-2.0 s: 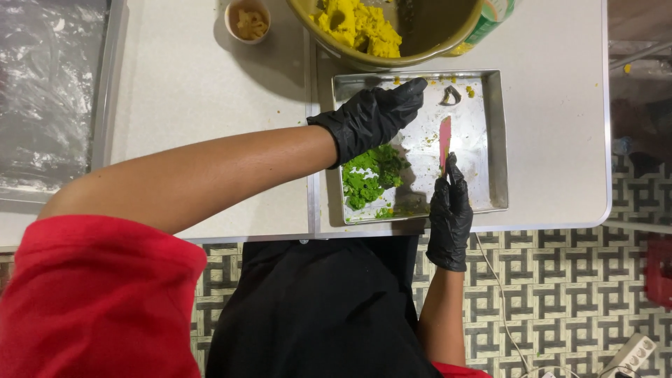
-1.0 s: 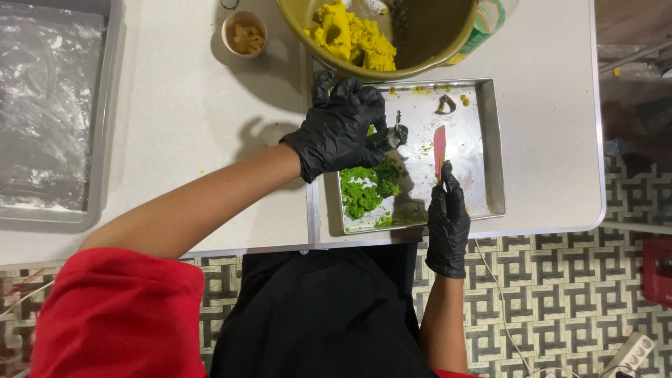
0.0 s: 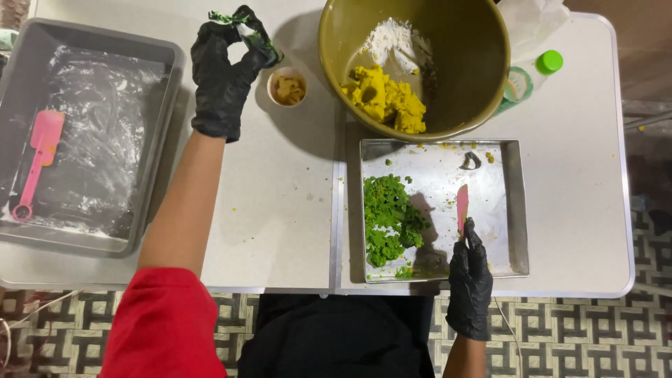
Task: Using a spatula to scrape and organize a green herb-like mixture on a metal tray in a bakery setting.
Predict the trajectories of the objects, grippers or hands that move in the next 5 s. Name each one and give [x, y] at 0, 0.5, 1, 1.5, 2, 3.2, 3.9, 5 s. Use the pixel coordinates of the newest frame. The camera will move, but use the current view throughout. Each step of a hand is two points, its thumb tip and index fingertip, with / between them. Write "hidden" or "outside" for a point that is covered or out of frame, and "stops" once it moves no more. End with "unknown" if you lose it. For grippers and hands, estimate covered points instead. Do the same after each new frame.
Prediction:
pink spatula with green residue: [462, 206] [462, 206] [462, 206] [462, 203] [454, 218] [398, 215] [408, 222] [395, 211]
small dark green food coloring bottle: [260, 45] [270, 41] [273, 44] [277, 55] stops
left hand: [264, 46]/[250, 32] [278, 53]/[263, 41] [282, 50]/[265, 45] [229, 77]/[192, 38] [285, 208]/[293, 175] [377, 261]/[368, 261] [374, 257]/[365, 256] [373, 257]/[362, 254]
right hand: [458, 251]/[471, 227] [458, 250]/[470, 226] [457, 251]/[470, 228] [458, 249]/[470, 225] [475, 250]/[478, 223] [431, 270]/[411, 241] [426, 272]/[421, 245] [421, 244]/[405, 227]

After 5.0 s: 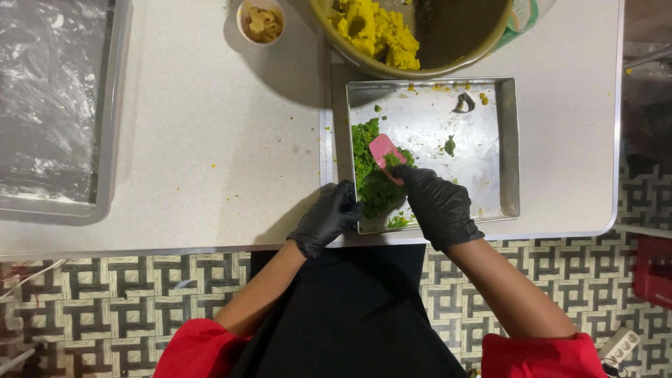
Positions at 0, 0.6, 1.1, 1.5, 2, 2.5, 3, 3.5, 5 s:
pink spatula with green residue: [386, 154] [380, 169] [447, 166] [381, 162] [380, 159] [404, 109] [379, 149] [388, 180] [441, 167]
crumbly green mixture: [373, 172] [374, 166] [380, 167] [370, 164] [371, 168] [372, 169] [373, 180] [367, 188] [375, 189]
left hand: [364, 204]/[353, 202] [362, 204]/[353, 198] [360, 201]/[350, 200] [363, 203]/[354, 201] [362, 204]/[353, 200] [356, 203]/[349, 197] [353, 202]/[348, 190] [354, 202]/[348, 194] [359, 180]/[354, 170]
right hand: [414, 188]/[397, 171] [408, 203]/[394, 183] [497, 195]/[486, 194] [408, 209]/[398, 185] [410, 197]/[395, 171] [437, 122]/[435, 116] [401, 154]/[393, 149] [422, 205]/[407, 187] [453, 205]/[455, 180]

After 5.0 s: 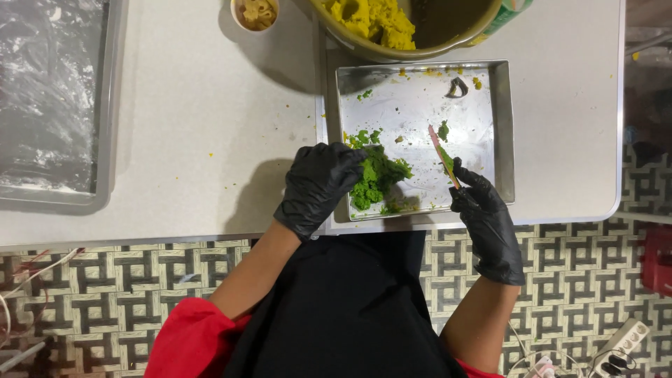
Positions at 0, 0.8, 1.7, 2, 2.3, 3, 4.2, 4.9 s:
pink spatula with green residue: [442, 153] [356, 162] [386, 135] [406, 146] [481, 131] [379, 148] [390, 192] [400, 151]
crumbly green mixture: [376, 176] [389, 165] [374, 172] [377, 168] [379, 169] [370, 174] [378, 167] [377, 158]
left hand: [359, 167]/[354, 158] [360, 195]/[353, 194] stops
right hand: [455, 191]/[457, 166] [382, 212]/[374, 185] [410, 173]/[405, 168] [427, 176]/[424, 162] [488, 164]/[487, 159] [400, 197]/[389, 167] [408, 210]/[397, 193] [427, 183]/[421, 173]

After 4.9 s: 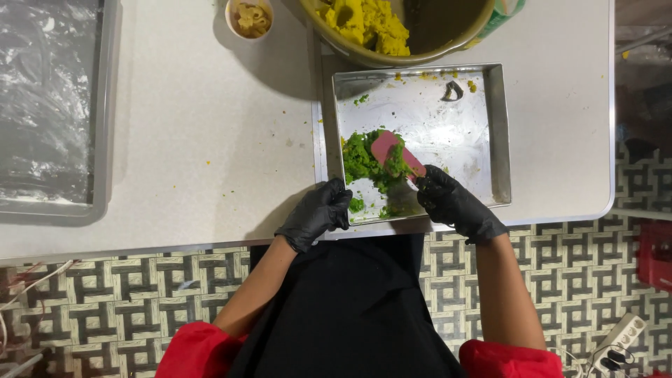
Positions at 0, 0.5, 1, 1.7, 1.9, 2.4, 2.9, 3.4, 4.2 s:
pink spatula with green residue: [392, 153] [395, 141] [374, 160] [370, 156] [366, 173] [366, 156] [402, 145] [368, 110] [360, 143]
left hand: [353, 197]/[349, 201] [352, 198]/[348, 202] [349, 198]/[344, 196] [351, 197]/[346, 199] [349, 198]/[343, 197] [352, 199]/[344, 195] [352, 197]/[347, 198] [353, 199]/[347, 196] [353, 196]/[343, 179]
right hand: [419, 185]/[413, 175] [421, 169]/[418, 152] [407, 200]/[385, 173] [403, 180]/[394, 166] [398, 214]/[381, 187] [384, 190]/[371, 166] [444, 162]/[430, 144] [404, 122]/[394, 110] [395, 140]/[402, 129]

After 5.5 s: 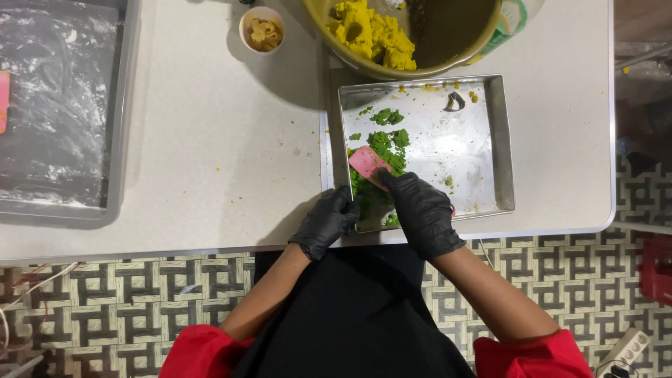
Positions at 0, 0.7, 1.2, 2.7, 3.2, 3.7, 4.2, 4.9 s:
pink spatula with green residue: [369, 164] [400, 205] [377, 212] [394, 152] [371, 186] [381, 151] [375, 177] [372, 169]
right hand: [399, 193]/[383, 172] [444, 208]/[429, 201] [406, 233]/[399, 215] [414, 192]/[409, 169] [403, 211]/[387, 195] [400, 193]/[393, 165] [406, 199]/[393, 182] [395, 201]/[385, 178]

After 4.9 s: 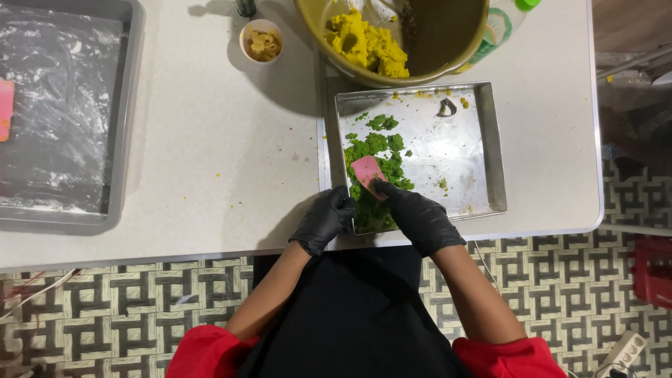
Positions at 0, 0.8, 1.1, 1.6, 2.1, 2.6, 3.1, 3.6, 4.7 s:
pink spatula with green residue: [369, 173] [373, 155] [373, 162] [387, 160] [406, 111] [364, 130] [373, 150] [397, 169] [445, 180]
crumbly green mixture: [375, 171] [373, 179] [375, 178] [376, 175] [375, 172] [373, 175] [375, 183] stops
left hand: [358, 204]/[350, 204] [359, 206]/[350, 207] [359, 204]/[350, 204] [357, 204]/[349, 204] [357, 205]/[349, 206] [358, 208]/[350, 205] [357, 207]/[351, 205] [354, 203]/[348, 202] [336, 175]/[331, 160]
right hand: [392, 204]/[381, 182] [391, 179]/[383, 157] [393, 183]/[385, 173] [415, 171]/[404, 156] [459, 119]/[449, 122] [426, 140]/[396, 135] [397, 156]/[389, 153] [424, 173]/[419, 156] [452, 207]/[463, 186]

